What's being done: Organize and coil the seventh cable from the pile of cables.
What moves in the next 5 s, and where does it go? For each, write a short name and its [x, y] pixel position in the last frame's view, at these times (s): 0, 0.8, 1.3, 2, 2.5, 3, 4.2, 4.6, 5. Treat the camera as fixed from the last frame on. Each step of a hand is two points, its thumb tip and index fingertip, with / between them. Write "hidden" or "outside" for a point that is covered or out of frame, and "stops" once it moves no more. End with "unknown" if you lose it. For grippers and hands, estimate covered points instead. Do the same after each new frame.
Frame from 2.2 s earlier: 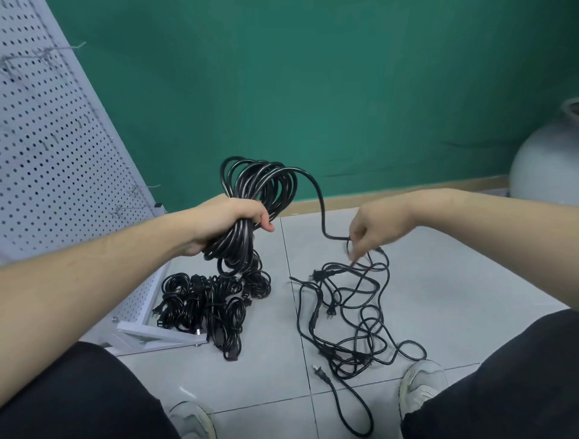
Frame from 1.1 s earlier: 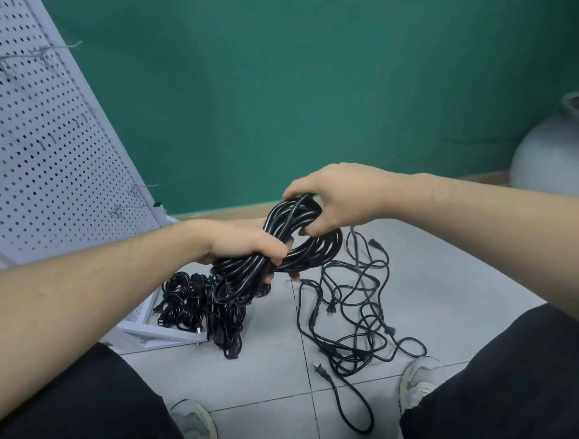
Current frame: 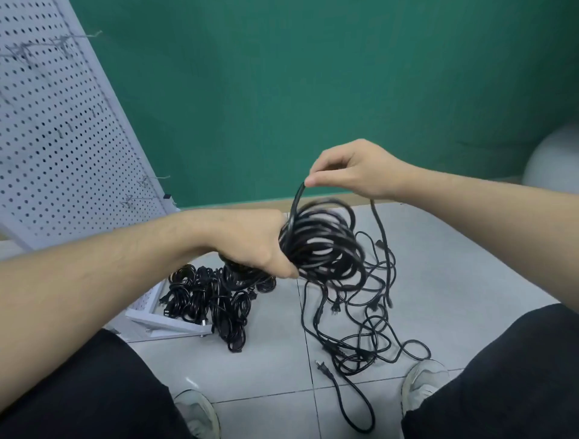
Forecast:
long black coiled power cable: [303, 246] [254, 199] [300, 242] [271, 187] [269, 229] [312, 227] [290, 248] [285, 223] [293, 218]
left hand: [296, 278]/[289, 264] [266, 183]/[243, 202] [298, 194]/[271, 219] [273, 146]/[248, 187] [277, 189]/[253, 226] [336, 206]/[304, 222] [314, 208]/[299, 241] [294, 191]/[288, 213] [293, 179]/[282, 159]
right hand: [302, 183]/[308, 185] [293, 223]/[294, 232] [316, 153]/[312, 156] [305, 217]/[329, 230] [292, 193]/[291, 196] [322, 202]/[320, 200] [302, 212]/[318, 195] [316, 161]/[337, 140] [302, 184]/[301, 177]

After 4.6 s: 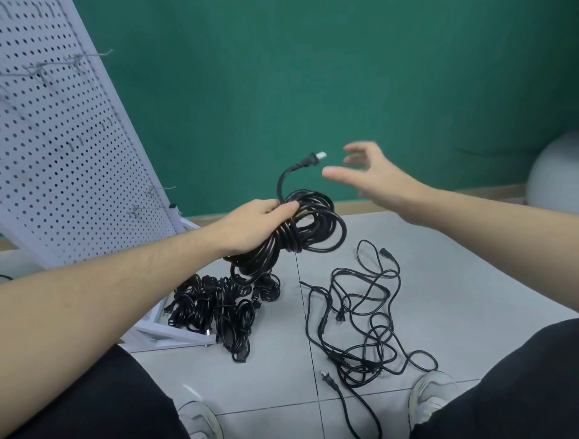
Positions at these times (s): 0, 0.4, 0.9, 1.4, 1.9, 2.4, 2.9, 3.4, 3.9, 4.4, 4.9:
long black coiled power cable: [289, 234] [297, 228] [299, 218] [300, 214] [295, 195] [301, 195] [295, 194] [290, 207] [287, 194] [294, 194] [296, 199]
left hand: [298, 202]/[292, 223] [297, 190]/[286, 171] [293, 182]/[302, 200] [309, 193]/[301, 208] [296, 168]/[289, 189] [293, 169]/[297, 175] [286, 169]/[288, 180] [293, 182]/[298, 187] [280, 173]/[284, 185] [288, 170]/[293, 178] [290, 176]/[292, 190]
right hand: [320, 173]/[340, 152] [306, 195]/[305, 188] [308, 187]/[308, 171] [302, 176]/[309, 162] [307, 188]/[303, 177] [307, 179]/[299, 171] [303, 195]/[291, 180] [299, 195]/[298, 186] [298, 177]/[291, 182] [302, 185]/[306, 198] [304, 192]/[301, 190]

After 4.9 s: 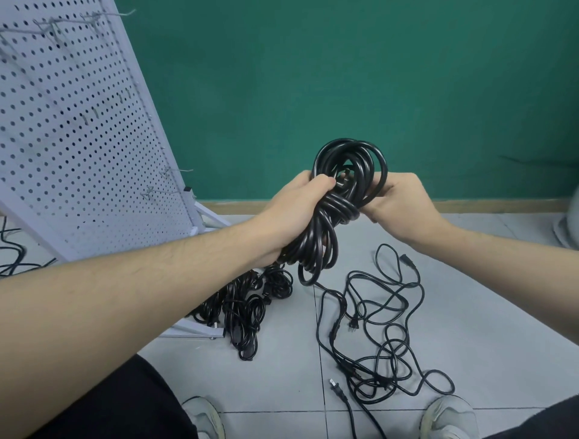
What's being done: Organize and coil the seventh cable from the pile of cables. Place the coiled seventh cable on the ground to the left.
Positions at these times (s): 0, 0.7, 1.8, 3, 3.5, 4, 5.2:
long black coiled power cable: [337, 208] [341, 214] [331, 222] [337, 223] [323, 236] [294, 265] [288, 332]
left hand: [333, 181]/[332, 197] [335, 182]/[330, 201] [327, 192]/[330, 214] [332, 199]/[335, 202] [326, 192]/[329, 207] [304, 235]/[291, 241] [323, 298]/[320, 301]
right hand: [345, 200]/[346, 200] [342, 179]/[337, 189] [343, 183]/[349, 182] [356, 190]/[362, 168] [335, 215]/[327, 202] [304, 237]/[308, 214] [357, 296]/[351, 293]

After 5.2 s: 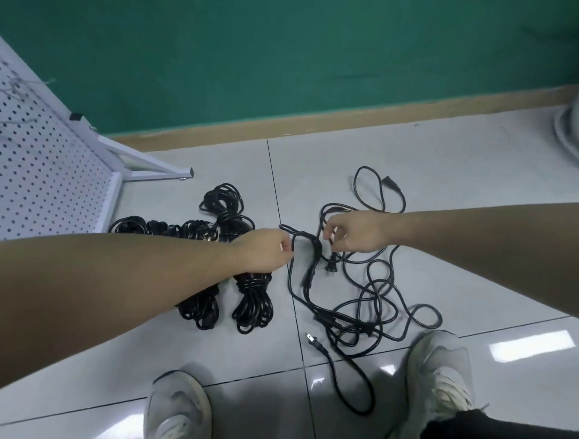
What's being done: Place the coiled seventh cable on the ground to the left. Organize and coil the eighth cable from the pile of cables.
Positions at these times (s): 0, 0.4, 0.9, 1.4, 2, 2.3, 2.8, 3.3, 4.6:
short black power cable: [312, 272] [314, 258] [321, 225] [351, 175] [364, 142] [365, 71] [341, 115] [327, 24] [439, 176]
left hand: [290, 251]/[286, 256] [303, 242]/[309, 231] [310, 203]/[307, 207] [308, 104]/[262, 131] outside outside/[109, 2] [348, 100]/[365, 98] [230, 70]/[255, 63] [391, 154]/[402, 125]
right hand: [333, 244]/[326, 239] [327, 245]/[321, 231] [316, 206]/[319, 209] [318, 132]/[326, 140] [340, 145]/[348, 153] [334, 80]/[370, 78] [326, 28]/[372, 51] outside/[476, 25] [464, 201]/[449, 161]

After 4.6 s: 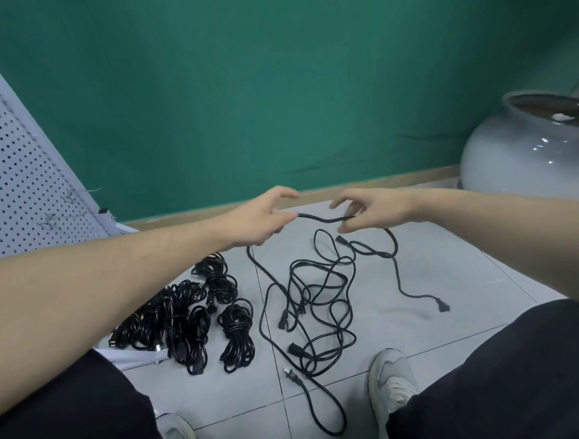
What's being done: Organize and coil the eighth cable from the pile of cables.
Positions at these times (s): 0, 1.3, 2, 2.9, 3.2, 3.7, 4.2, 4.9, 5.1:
short black power cable: [321, 220] [345, 208] [343, 186] [344, 214] [380, 221] [369, 206] [363, 230] [337, 218] [331, 224]
left hand: [296, 212]/[302, 198] [337, 215]/[344, 178] [328, 203]/[321, 197] [294, 218]/[301, 204] [312, 187]/[323, 170] [291, 228]/[298, 239] [304, 171]/[305, 165] [241, 173]/[251, 180] [250, 150]/[257, 160]
right hand: [338, 232]/[333, 214] [343, 211]/[345, 207] [366, 207]/[358, 179] [369, 194]/[361, 168] [317, 194]/[317, 187] [345, 138]/[354, 156] [295, 193]/[293, 199] [308, 189]/[302, 183] [280, 170]/[287, 176]

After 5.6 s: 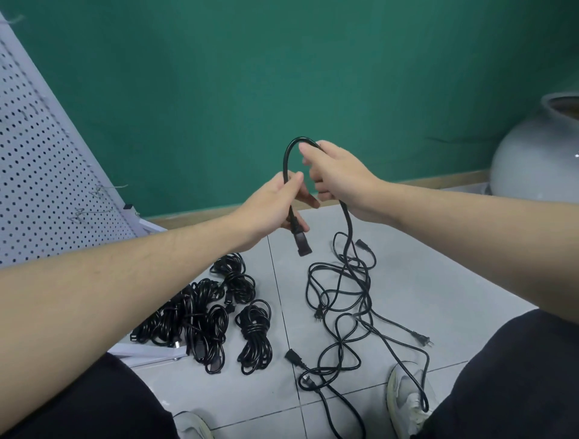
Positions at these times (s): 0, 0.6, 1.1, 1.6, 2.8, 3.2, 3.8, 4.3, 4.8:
short black power cable: [346, 217] [336, 227] [310, 220] [295, 223] [310, 177] [311, 177] [308, 179] [275, 181] [297, 186]
left hand: [298, 171]/[302, 191] [339, 222]/[343, 218] [307, 169]/[316, 166] [251, 168]/[264, 169] [299, 187]/[299, 205] [315, 194]/[306, 208] [320, 173]/[325, 202] [285, 151]/[289, 179] [322, 185]/[294, 206]
right hand: [302, 146]/[310, 162] [320, 127]/[316, 143] [321, 178]/[304, 191] [311, 222]/[334, 226] [330, 155]/[327, 161] [329, 137]/[329, 154] [341, 133]/[318, 155] [314, 236]/[342, 236] [322, 169]/[326, 184]

